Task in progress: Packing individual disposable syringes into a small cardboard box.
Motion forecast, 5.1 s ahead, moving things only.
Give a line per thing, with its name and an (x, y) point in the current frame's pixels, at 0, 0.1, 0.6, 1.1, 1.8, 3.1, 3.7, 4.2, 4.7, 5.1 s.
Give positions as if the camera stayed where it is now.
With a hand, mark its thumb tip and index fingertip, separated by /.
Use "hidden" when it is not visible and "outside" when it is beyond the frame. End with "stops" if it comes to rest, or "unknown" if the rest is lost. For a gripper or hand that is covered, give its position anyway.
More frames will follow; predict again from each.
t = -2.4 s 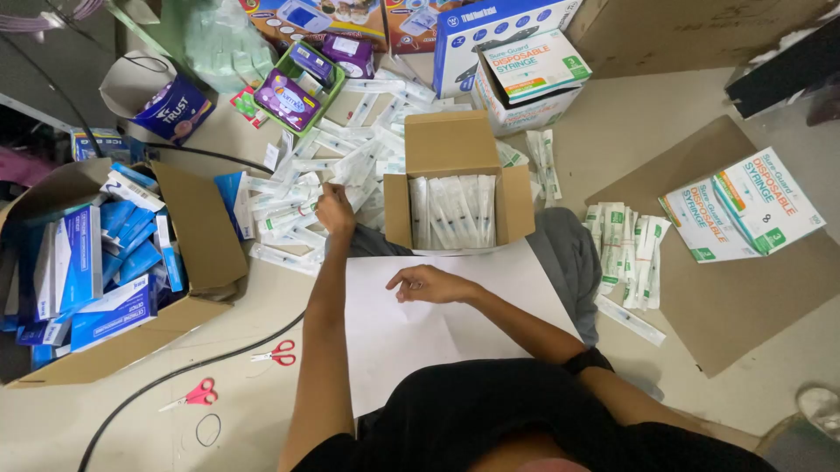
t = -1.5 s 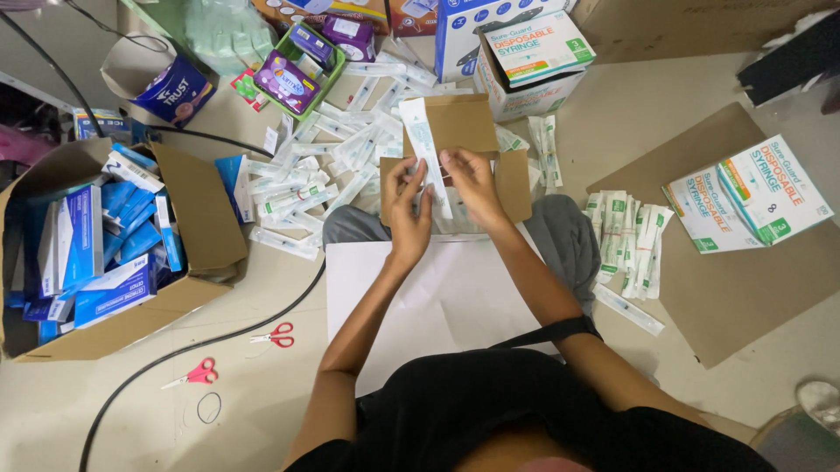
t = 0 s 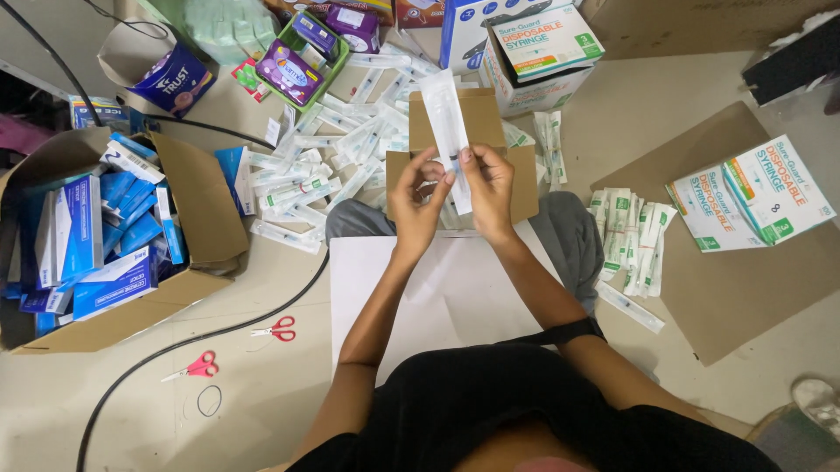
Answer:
wrapped disposable syringe: (450, 139) (447, 141) (451, 135) (455, 161) (450, 149) (456, 182) (460, 190) (462, 187) (444, 192) hidden
left hand: (448, 176)/(432, 152) (448, 177)/(445, 161) (437, 160)/(436, 151) (440, 169)/(444, 165) (439, 163)/(434, 155) (451, 212)/(453, 170) (453, 217)/(455, 173) (462, 210)/(457, 168) (438, 177)/(434, 143) (342, 194)/(345, 176)
right hand: (466, 152)/(456, 157) (462, 154)/(455, 156) (455, 154)/(452, 147) (459, 159)/(465, 154) (456, 162)/(457, 154) (462, 190)/(459, 180) (472, 178)/(460, 160) (476, 190)/(465, 168) (452, 174)/(451, 157) (386, 237)/(380, 229)

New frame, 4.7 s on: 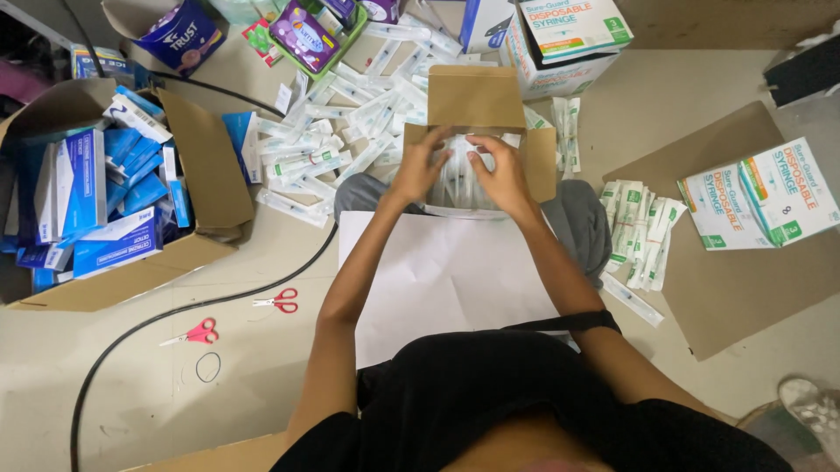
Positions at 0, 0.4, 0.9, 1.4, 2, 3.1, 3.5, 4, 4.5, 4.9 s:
wrapped disposable syringe: hidden hidden (376, 129) (366, 109) (435, 92) (487, 134) (463, 145) (462, 153) stops
left hand: (453, 158)/(453, 122) (352, 169)/(357, 150) (394, 148)/(391, 134) (378, 138)/(370, 130) (414, 166)/(410, 144) (457, 189)/(444, 171) (459, 190)/(449, 180) (463, 176)/(461, 159) (454, 169)/(452, 159) (453, 177)/(450, 162)
right hand: (470, 155)/(470, 137) (397, 214)/(391, 207) (379, 318)/(365, 304) (379, 291)/(371, 276) (452, 142)/(457, 115) (489, 138)/(494, 111) (455, 154)/(465, 154) (458, 152)/(466, 157) (459, 160)/(459, 157) (462, 166)/(475, 150)

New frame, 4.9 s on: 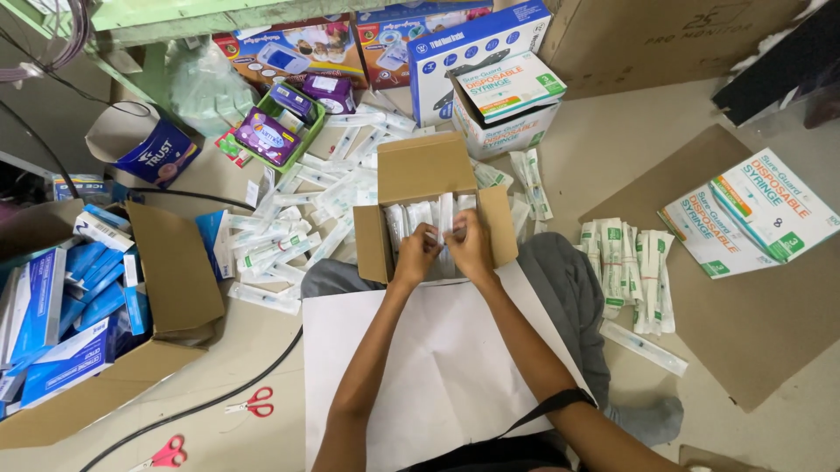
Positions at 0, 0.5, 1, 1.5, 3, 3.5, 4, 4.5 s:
left hand: (439, 244)/(434, 231) (441, 257)/(435, 209) (442, 252)/(434, 211) (440, 254)/(437, 215) (310, 211)/(321, 214) (361, 194)/(355, 180) (365, 187)/(359, 180) (357, 215)/(346, 205)
right hand: (445, 233)/(455, 218) (449, 247)/(448, 232) (446, 248)/(447, 224) (448, 262)/(447, 228) (348, 404)/(331, 390) (366, 419)/(343, 408) (370, 337)/(360, 328) (434, 222)/(426, 219)

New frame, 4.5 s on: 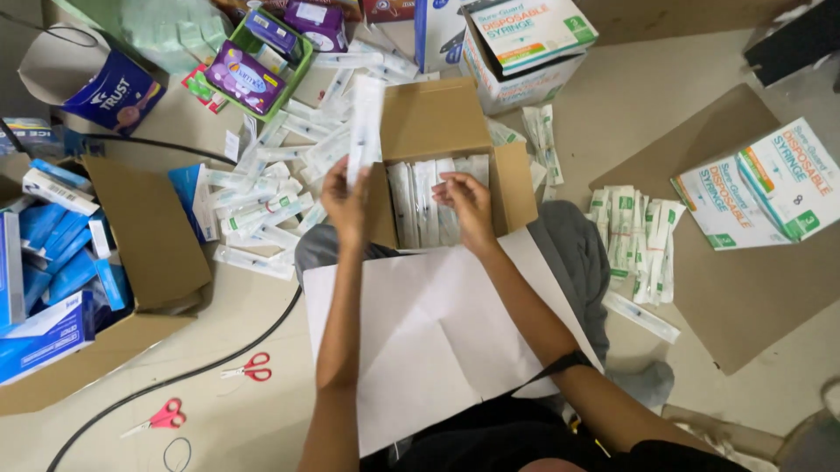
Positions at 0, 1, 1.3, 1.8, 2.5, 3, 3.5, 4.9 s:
wrapped disposable syringe: (365, 128) (455, 179) (442, 179) (446, 172) (435, 150) (439, 149) (431, 139) (424, 179)
left hand: (364, 170)/(350, 158) (438, 193)/(389, 162) (432, 190)/(390, 160) (437, 193)/(422, 166) (435, 187)/(435, 181) (429, 177)/(429, 174) (431, 180)/(432, 175) (569, 382)/(619, 360)
right hand: (450, 181)/(441, 177) (467, 183)/(471, 170) (460, 193)/(453, 176) (460, 187)/(461, 171) (443, 186)/(445, 169) (439, 181)/(439, 173) (438, 182)/(437, 165) (430, 196)/(427, 192)

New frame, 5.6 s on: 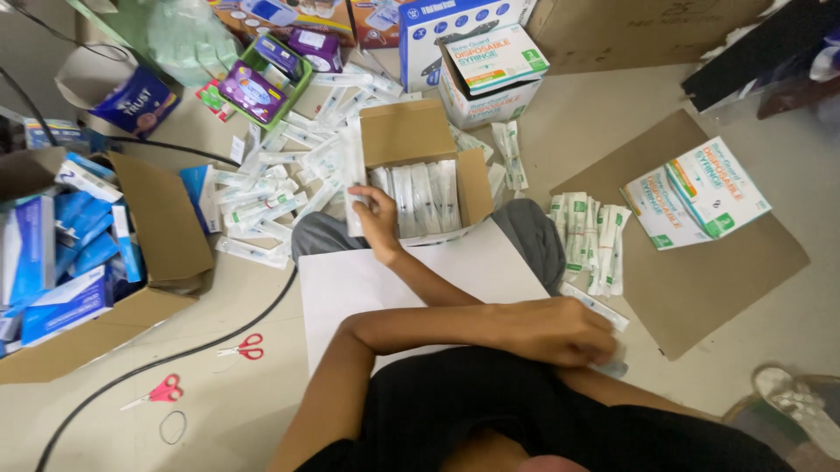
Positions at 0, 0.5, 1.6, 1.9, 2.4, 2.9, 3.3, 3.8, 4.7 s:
wrapped disposable syringe: (354, 177) (398, 219) (419, 158) (428, 129) (426, 126) (428, 121) (437, 116) (426, 120) (411, 143)
left hand: (587, 363)/(593, 361) (719, 369)/(766, 378) (681, 442)/(715, 435) (585, 434)/(630, 439) (390, 315)/(397, 316) (286, 363)/(296, 361) (342, 391)/(337, 382) outside/(325, 467) (390, 180)/(403, 162)
right hand: (357, 206)/(351, 194) (416, 249)/(407, 242) (428, 172)/(428, 159) (439, 130)/(429, 131) (435, 130)/(434, 106) (440, 128)/(439, 93) (439, 126)/(431, 112) (428, 132)/(428, 107) (421, 158)/(427, 148)

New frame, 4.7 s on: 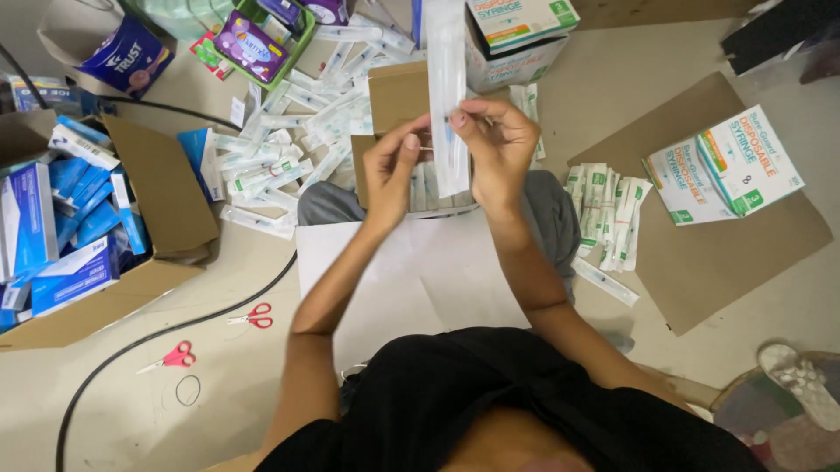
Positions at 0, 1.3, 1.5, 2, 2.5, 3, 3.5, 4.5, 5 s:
wrapped disposable syringe: (448, 98) (444, 124) (451, 142) (464, 156) (464, 159) (458, 158) (464, 153) hidden hidden
wrapped disposable syringe: hidden (520, 143) (520, 143) (520, 143) (520, 143) (520, 143) (516, 138) (567, 111) (431, 134)
left hand: (421, 140)/(436, 120) (445, 139)/(448, 134) (452, 150)/(433, 117) (456, 162)/(467, 133) (456, 160)/(458, 137) (459, 162)/(455, 137) (460, 151)/(457, 124) (481, 152)/(485, 138) (402, 122)/(410, 110)
right hand: (457, 115)/(465, 105) (451, 142)/(462, 112) (455, 154)/(460, 127) (475, 169)/(464, 145) (460, 180)/(468, 133) (467, 177)/(462, 160) (490, 157)/(516, 136) (532, 109)/(556, 89) (464, 194)/(450, 159)

